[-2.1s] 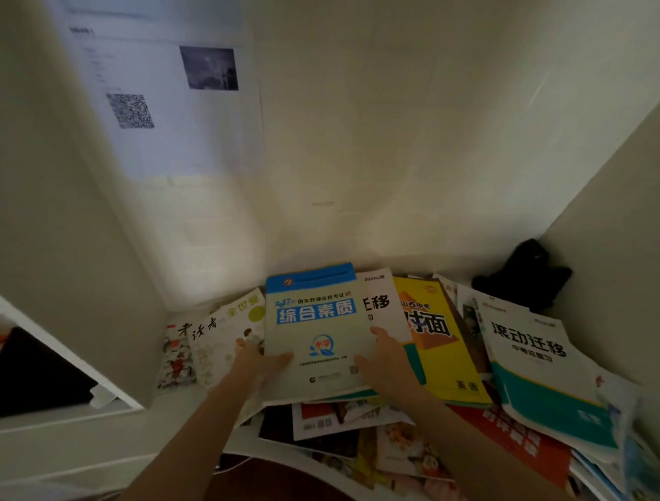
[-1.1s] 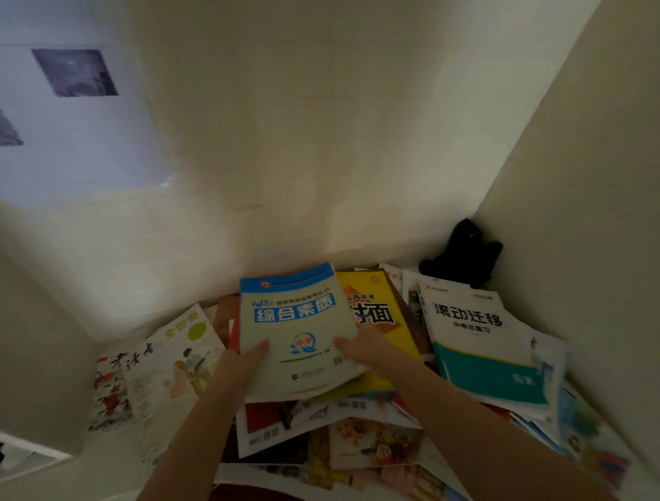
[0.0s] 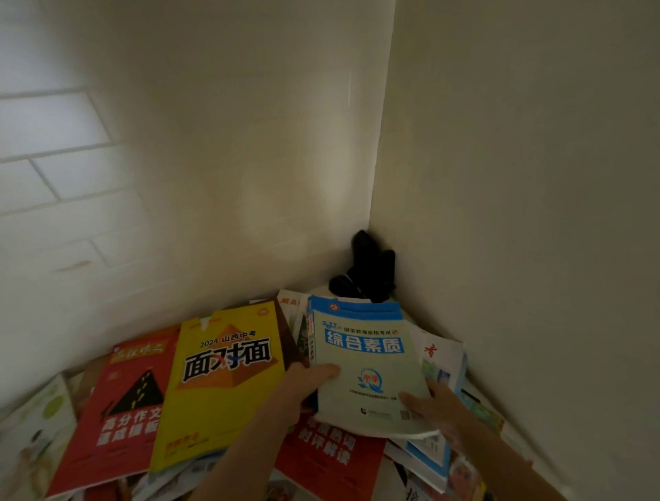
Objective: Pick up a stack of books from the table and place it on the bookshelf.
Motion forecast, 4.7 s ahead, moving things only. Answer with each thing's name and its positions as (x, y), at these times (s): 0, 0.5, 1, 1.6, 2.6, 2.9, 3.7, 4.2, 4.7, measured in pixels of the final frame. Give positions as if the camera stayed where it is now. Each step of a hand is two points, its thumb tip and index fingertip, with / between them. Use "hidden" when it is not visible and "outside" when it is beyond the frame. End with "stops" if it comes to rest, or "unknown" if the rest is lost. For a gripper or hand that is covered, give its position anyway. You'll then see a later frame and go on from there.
stack of textbooks with blue and pale green cover: (366, 365) (287, 332) (209, 378) (214, 365) (198, 320) (209, 315) hidden hidden hidden
left hand: (343, 371)/(325, 371) (271, 340)/(269, 336) (192, 393)/(177, 387) (198, 374)/(173, 374) (185, 358)/(163, 330) (182, 356)/(149, 322) unknown
right hand: (396, 399)/(398, 388) (343, 346)/(351, 332) (260, 396)/(275, 378) (248, 357)/(262, 369) (241, 333)/(252, 306) (254, 351)/(258, 310) unknown

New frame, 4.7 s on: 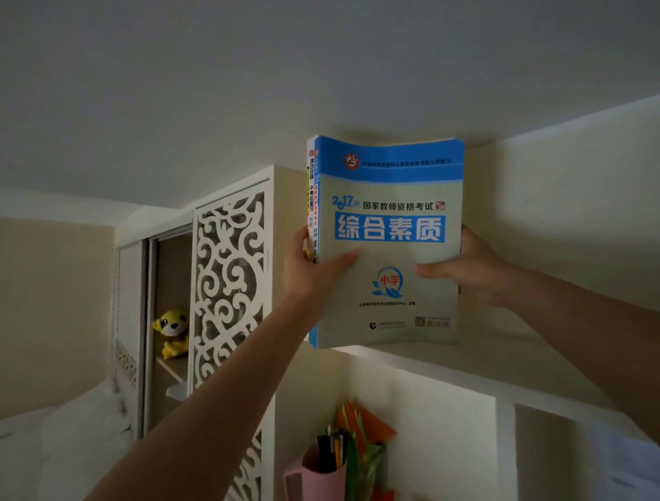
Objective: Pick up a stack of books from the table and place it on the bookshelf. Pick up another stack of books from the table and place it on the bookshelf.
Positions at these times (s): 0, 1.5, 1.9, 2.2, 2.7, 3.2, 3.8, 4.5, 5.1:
stack of textbooks with blue and pale green cover: (387, 243) (309, 248) (307, 247) (309, 249) (319, 270) hidden hidden hidden hidden
left hand: (356, 254)/(324, 228) (289, 310)/(274, 277) (287, 313)/(274, 283) (289, 309)/(273, 282) (325, 386)/(328, 372) unknown
right hand: (413, 276)/(423, 234) (284, 294)/(317, 243) (279, 290)/(311, 236) (280, 289)/(308, 237) (351, 340)/(344, 337) unknown

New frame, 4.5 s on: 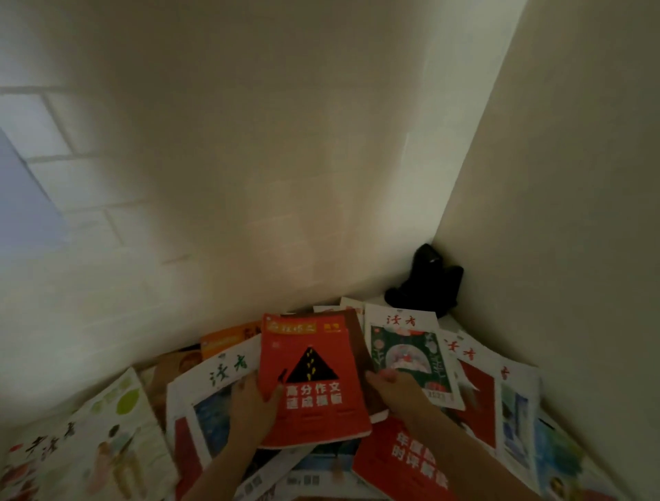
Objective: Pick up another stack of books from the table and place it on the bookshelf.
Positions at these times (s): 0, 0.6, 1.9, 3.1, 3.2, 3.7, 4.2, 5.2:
red book with black triangle: (311, 379) (316, 378) (314, 388) (314, 388) (314, 388) (314, 388) (303, 441) (252, 286)
brown book: (364, 362) hidden hidden hidden hidden hidden hidden (338, 237)
stack of magazines with white and dark green cover: (410, 354) (410, 354) (484, 398) (438, 439) (449, 439) (383, 329) (307, 373) (333, 322)
left hand: (284, 384)/(266, 377) (286, 379)/(258, 372) (462, 403)/(444, 371) (402, 431)/(382, 402) (425, 446)/(397, 414) (354, 350)/(326, 319) (290, 395)/(276, 375) (302, 355)/(276, 312)
right hand: (367, 371)/(370, 385) (371, 370)/(385, 396) (517, 418)/(519, 425) (460, 456)/(475, 443) (474, 453)/(490, 442) (415, 347)/(430, 319) (335, 381)/(347, 372) (350, 349)/(366, 309)

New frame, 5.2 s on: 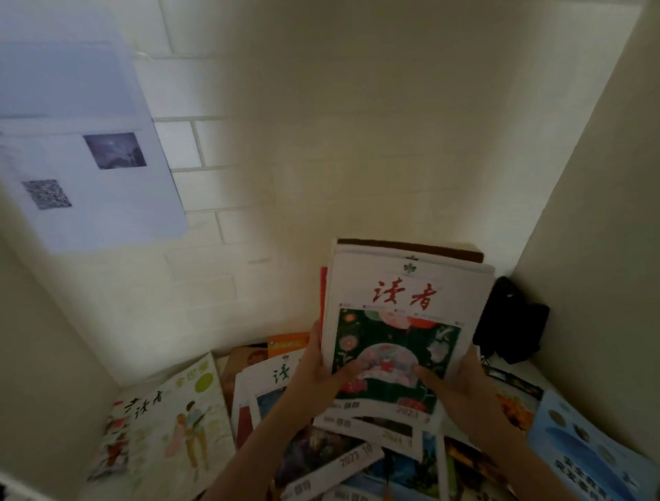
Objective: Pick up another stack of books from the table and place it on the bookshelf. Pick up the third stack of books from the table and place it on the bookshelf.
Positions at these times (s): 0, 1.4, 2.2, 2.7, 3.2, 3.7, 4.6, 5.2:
red book with black triangle: (324, 289) outside hidden hidden hidden hidden hidden hidden
stack of magazines with white and dark green cover: (397, 336) (111, 338) hidden hidden hidden hidden hidden hidden
left hand: (364, 363)/(343, 317) (73, 412)/(1, 352) unknown
right hand: (413, 367)/(432, 329) (189, 391)/(187, 313) unknown

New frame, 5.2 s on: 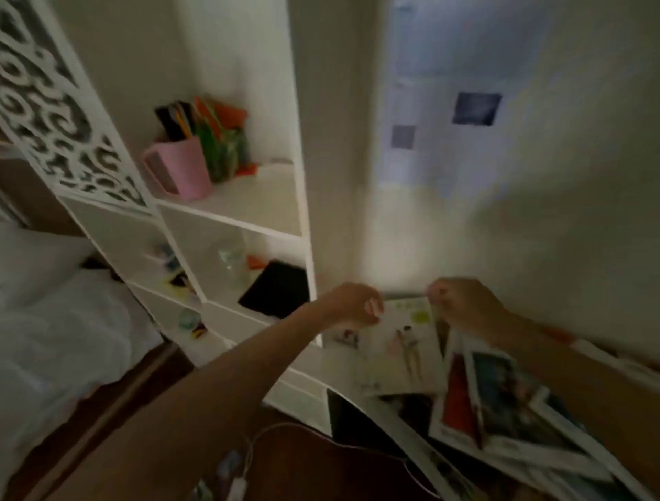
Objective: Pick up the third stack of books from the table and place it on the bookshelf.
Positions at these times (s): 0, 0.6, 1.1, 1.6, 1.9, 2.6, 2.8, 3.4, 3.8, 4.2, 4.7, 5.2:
stack of magazines with illustrated couple cover: (402, 346) (400, 344) (527, 349) (518, 400) (512, 374) (608, 418) (576, 396) (531, 387) (510, 391) (542, 368) (542, 342) (521, 363)
left hand: (378, 318)/(381, 310) (383, 357)/(373, 349) (491, 344)/(477, 329) (490, 395)/(477, 380) (487, 355)/(477, 341) (564, 395)/(533, 368) (547, 389)/(525, 363) (501, 375)/(487, 369) (482, 381)/(445, 346) (528, 351)/(517, 334) (516, 339)/(495, 300) (512, 352)/(500, 324)
right hand: (433, 302)/(423, 299) (462, 382)/(466, 376) (589, 352)/(557, 357) (632, 422)/(628, 441) (617, 465)/outside (630, 449)/(657, 469) (617, 431)/(638, 422) (557, 425)/(567, 422) (541, 445)/(539, 429) (562, 401)/(546, 415) (541, 369)/(599, 359) (555, 374)/(563, 360)

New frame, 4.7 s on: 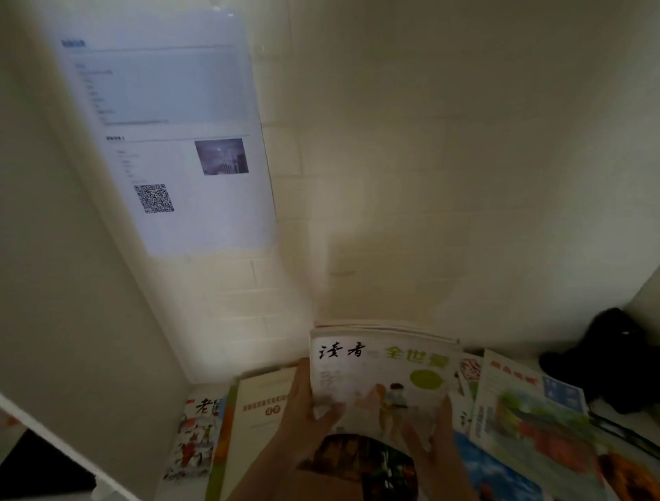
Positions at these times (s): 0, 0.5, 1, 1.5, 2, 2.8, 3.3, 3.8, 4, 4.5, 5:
stack of magazines with illustrated couple cover: (382, 387) (371, 420) (359, 451) (352, 449) (352, 449) (352, 449) outside outside (356, 484) (333, 475) (338, 328)
magazine with red pavilion cover: (536, 429) (536, 429) (536, 429) (539, 425) (552, 460) (383, 418) (357, 452) (391, 445) (412, 424) (392, 398) (342, 408)
magazine with blue mountain cover: (490, 475) (490, 475) (490, 475) outside outside hidden hidden hidden hidden hidden hidden
left hand: (354, 400)/(329, 355) (357, 414)/(343, 379) (419, 423)/(400, 382) (475, 480)/(438, 443) (458, 417)/(450, 420) (356, 391)/(349, 369) (343, 421)/(336, 408) (365, 414)/(349, 409) (391, 397)/(359, 383) (359, 389)/(334, 366) (305, 428)/(281, 380)
right hand: (389, 419)/(432, 382) (402, 421)/(406, 398) outside (566, 477)/(592, 490) outside (423, 429)/(424, 417) (390, 462)/(404, 473) (419, 430)/(428, 446) (428, 407)/(430, 415) (422, 401)/(424, 379) (364, 433)/(377, 382)

